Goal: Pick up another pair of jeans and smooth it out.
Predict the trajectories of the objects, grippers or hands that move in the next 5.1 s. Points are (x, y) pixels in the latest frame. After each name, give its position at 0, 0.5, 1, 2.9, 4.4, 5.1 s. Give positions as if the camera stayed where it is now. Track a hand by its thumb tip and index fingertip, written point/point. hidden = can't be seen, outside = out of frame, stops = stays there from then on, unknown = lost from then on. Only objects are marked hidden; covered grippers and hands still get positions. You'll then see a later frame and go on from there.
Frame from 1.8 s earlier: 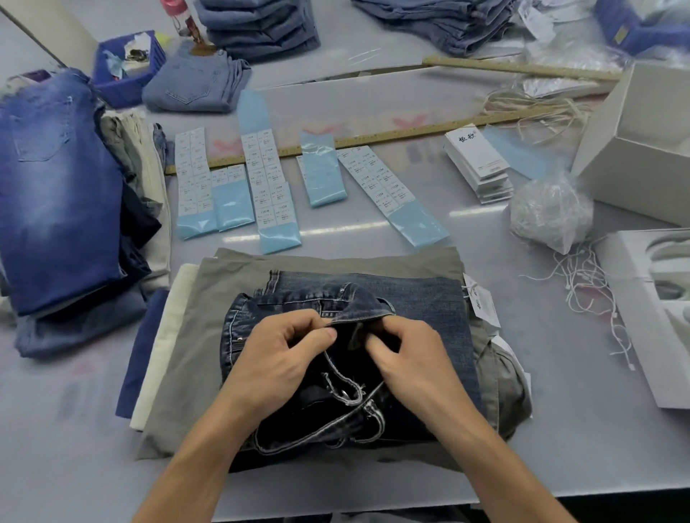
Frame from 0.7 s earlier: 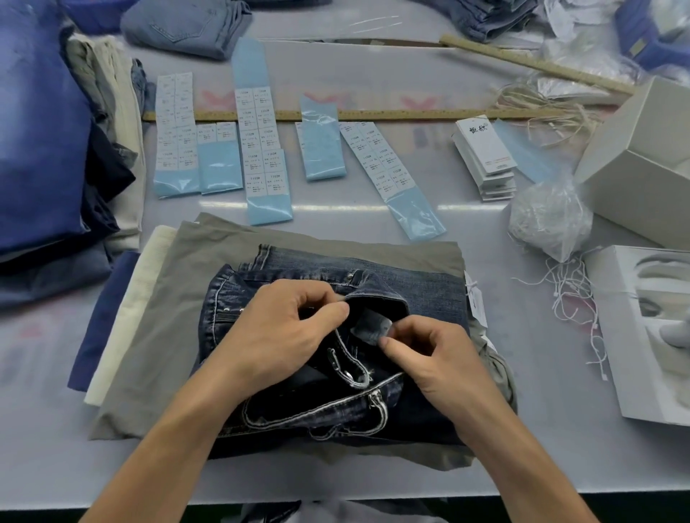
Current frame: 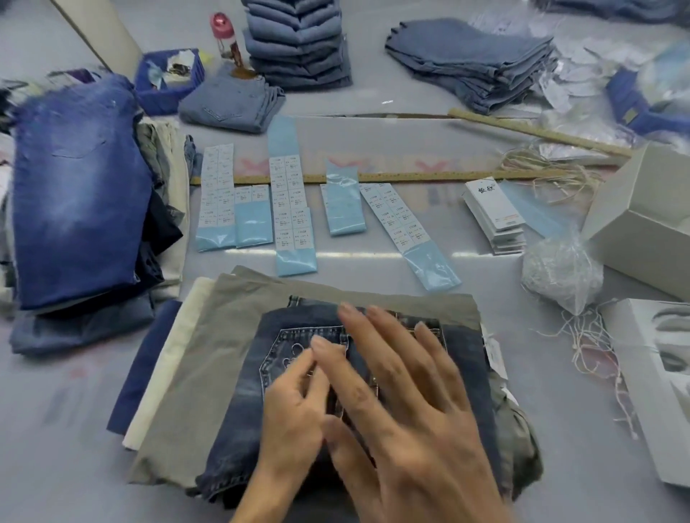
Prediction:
dark jeans with butterfly embroidery: (350, 399) (361, 403) (386, 411) (412, 423) hidden hidden
stack of olive, cream and navy trousers: (307, 388) (306, 387) (302, 390) (328, 363) stops
left hand: (323, 362)/(341, 356) (292, 372)/(276, 354) (324, 420)/(285, 398) (412, 414)/(412, 367) (245, 231)/(255, 224) (260, 221)/(257, 212)
right hand: (327, 408)/(312, 342) (440, 393)/(473, 354) (464, 386)/(470, 355) (430, 390)/(447, 339) (306, 259)/(290, 244) (259, 208)/(260, 201)

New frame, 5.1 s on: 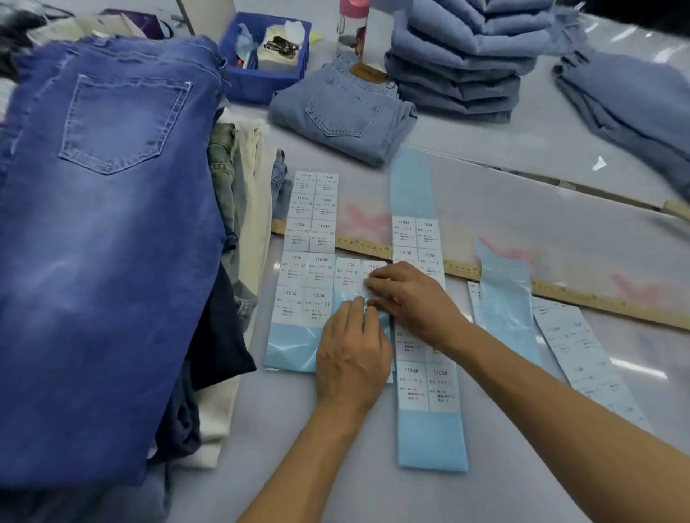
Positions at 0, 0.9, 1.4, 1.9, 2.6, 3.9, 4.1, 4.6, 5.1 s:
small white size sticker: (374, 274) (372, 279) (383, 277) (580, 371) outside outside outside outside outside
left hand: (373, 330)/(368, 310) (373, 331)/(371, 319) (372, 331)/(371, 318) (435, 308)/(442, 294) outside outside outside outside unknown
right hand: (372, 302)/(373, 289) (377, 271)/(361, 255) (395, 260)/(393, 259) (622, 394)/(643, 394) outside outside outside outside unknown

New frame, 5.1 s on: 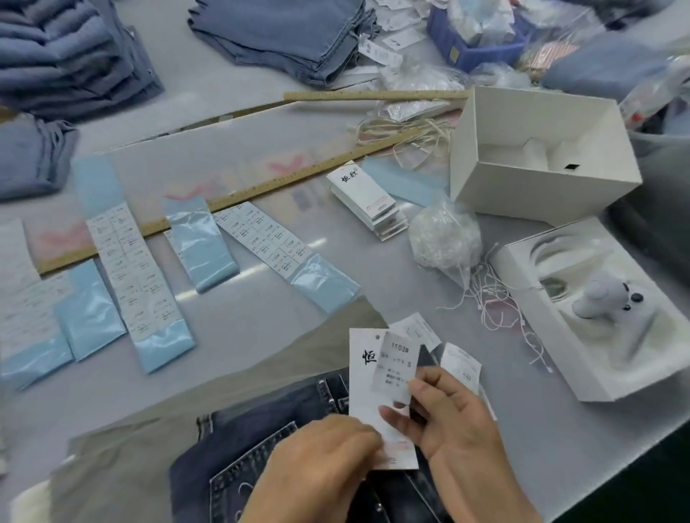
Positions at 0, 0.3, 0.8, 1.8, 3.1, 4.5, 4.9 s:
small white size sticker: (396, 367) (384, 380) (381, 398) (387, 389) (390, 419) hidden hidden
white hang tag with black calligraphy: (379, 399) (382, 398) (383, 393) (386, 387) (386, 409) (475, 492) (486, 367)
left hand: (377, 452)/(384, 459) (367, 364)/(360, 364) (361, 357)/(368, 356) (381, 344)/(383, 344) (362, 375)/(364, 347) (483, 394)/(504, 381) (364, 390)/(353, 383)
right hand: (401, 391)/(403, 394) (394, 398)/(389, 399) (392, 411)/(392, 419) (385, 399)/(382, 387) (386, 355)/(389, 350) (510, 459)/(495, 391) (392, 417)/(388, 400)

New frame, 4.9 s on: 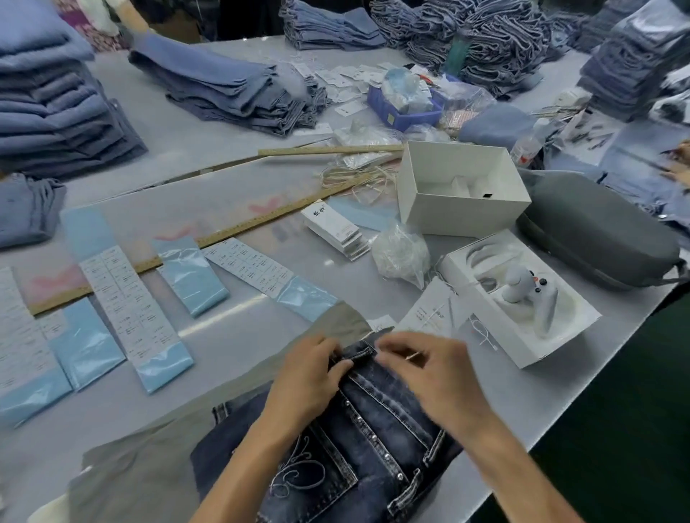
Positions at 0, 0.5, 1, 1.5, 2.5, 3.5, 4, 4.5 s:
white hang tag with black calligraphy: (433, 313) (384, 349) (383, 347) (349, 351) (371, 350) (354, 364) stops
left hand: (353, 359)/(343, 357) (334, 359)/(345, 352) (340, 362)/(348, 363) (299, 328)/(302, 327) (316, 317)/(316, 310) (345, 342)/(334, 331) (347, 347)/(336, 336) (341, 348)/(329, 337)
right hand: (376, 359)/(372, 344) (347, 362)/(344, 363) (349, 361)/(347, 359) (348, 433)/(340, 410) (359, 353)/(358, 348) (355, 340)/(351, 333) (351, 345)/(346, 340) (350, 346)/(345, 340)

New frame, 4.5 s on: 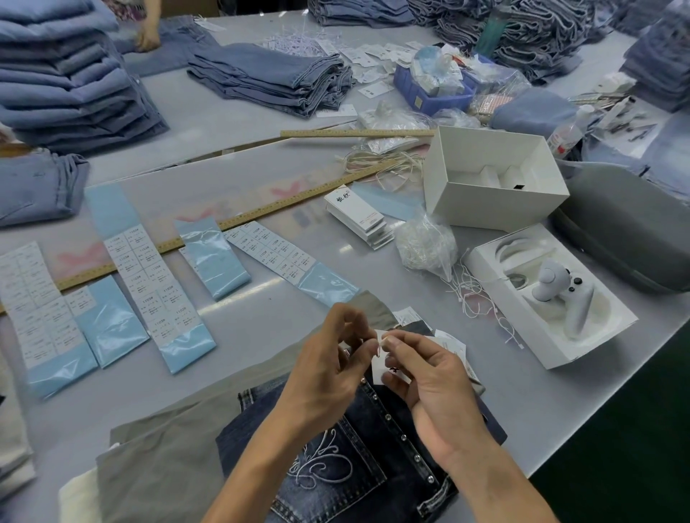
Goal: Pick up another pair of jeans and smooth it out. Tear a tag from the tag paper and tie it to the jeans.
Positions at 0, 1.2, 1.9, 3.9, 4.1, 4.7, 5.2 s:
faded bright blue jeans: hidden hidden outside (310, 447) (292, 465) (285, 494) (231, 511)
white hang tag with black calligraphy: (388, 361) (429, 358) (424, 381) hidden hidden hidden hidden
left hand: (375, 343)/(366, 332) (380, 340)/(367, 335) (230, 352)/(227, 326) unknown
right hand: (387, 342)/(380, 334) (386, 343)/(380, 334) (320, 338)/(306, 308) (518, 367)/(498, 347) (469, 381)/(463, 348) (436, 398)/(438, 375) (399, 453)/(384, 440)

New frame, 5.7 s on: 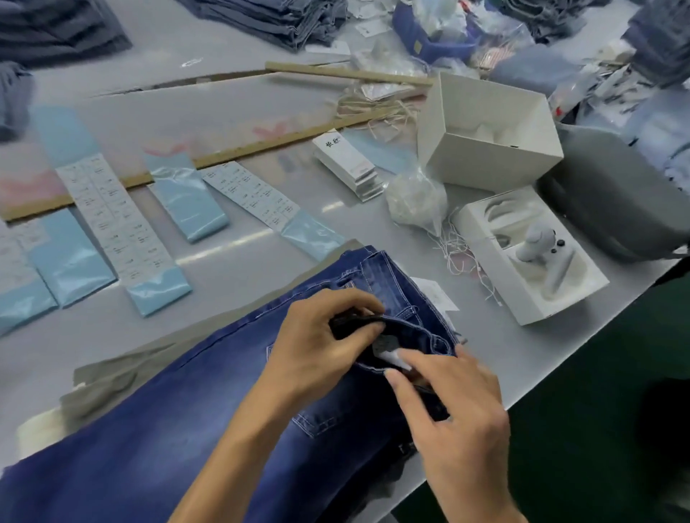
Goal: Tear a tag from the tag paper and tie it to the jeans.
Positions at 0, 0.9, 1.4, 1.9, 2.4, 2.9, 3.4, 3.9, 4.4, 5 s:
faded bright blue jeans: (232, 415) (248, 407) (258, 208) stops
blue-backed label strip with a long empty tail: (187, 196) (187, 196) (187, 196) (187, 196) (184, 200) (187, 198) (188, 217) (209, 241) stops
left hand: (377, 325)/(382, 308) (351, 307)/(344, 269) (276, 386)/(278, 347) (168, 273)/(170, 258) (158, 222)/(153, 188) (191, 231)/(183, 221) (182, 248)/(178, 235) (214, 212)/(208, 190) (207, 244)/(196, 220) (192, 236)/(190, 232)
right hand: (393, 373)/(400, 353) (466, 336)/(475, 318) (360, 310)/(357, 267) (205, 197)/(199, 183) (176, 174)/(175, 167) (200, 204)/(193, 173) (226, 241)/(203, 217) (224, 316)/(193, 298) (215, 226)/(214, 227) (207, 231)/(205, 226)

